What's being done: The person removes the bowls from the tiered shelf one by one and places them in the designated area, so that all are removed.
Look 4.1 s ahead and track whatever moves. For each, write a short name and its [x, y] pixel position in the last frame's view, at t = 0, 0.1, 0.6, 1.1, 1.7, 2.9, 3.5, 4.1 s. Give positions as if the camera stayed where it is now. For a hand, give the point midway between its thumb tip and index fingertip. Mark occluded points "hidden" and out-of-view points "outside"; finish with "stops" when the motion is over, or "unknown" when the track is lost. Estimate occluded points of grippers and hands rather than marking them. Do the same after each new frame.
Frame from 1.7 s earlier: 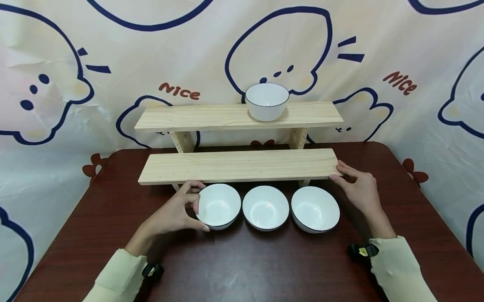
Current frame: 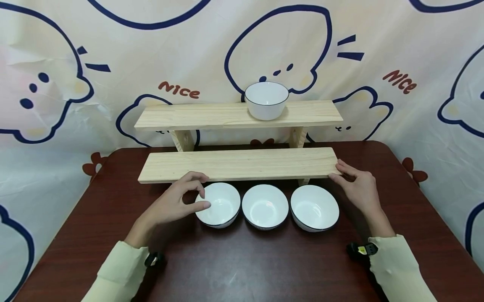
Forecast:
left hand: [202, 202] [203, 200] [209, 182] [218, 159] [224, 139] [241, 111] [248, 105] [255, 106]

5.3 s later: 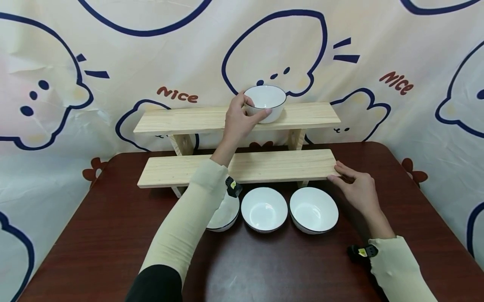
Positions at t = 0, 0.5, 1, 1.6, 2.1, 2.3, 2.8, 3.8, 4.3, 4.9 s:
white bowl with dark rim: [265, 103] [263, 106] [254, 110] [238, 116] [227, 124] [221, 127] [209, 140] [193, 159] [184, 169] [173, 184]
left hand: [256, 109] [254, 112] [243, 116] [227, 125] [216, 138] [209, 141] [196, 154] [180, 173] [170, 183] [159, 201]

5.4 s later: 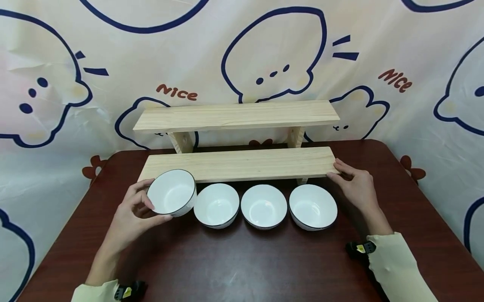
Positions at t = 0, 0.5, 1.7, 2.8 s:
white bowl with dark rim: [172, 193] [170, 200] [172, 208] hidden
left hand: [156, 213] [155, 219] [154, 226] unknown

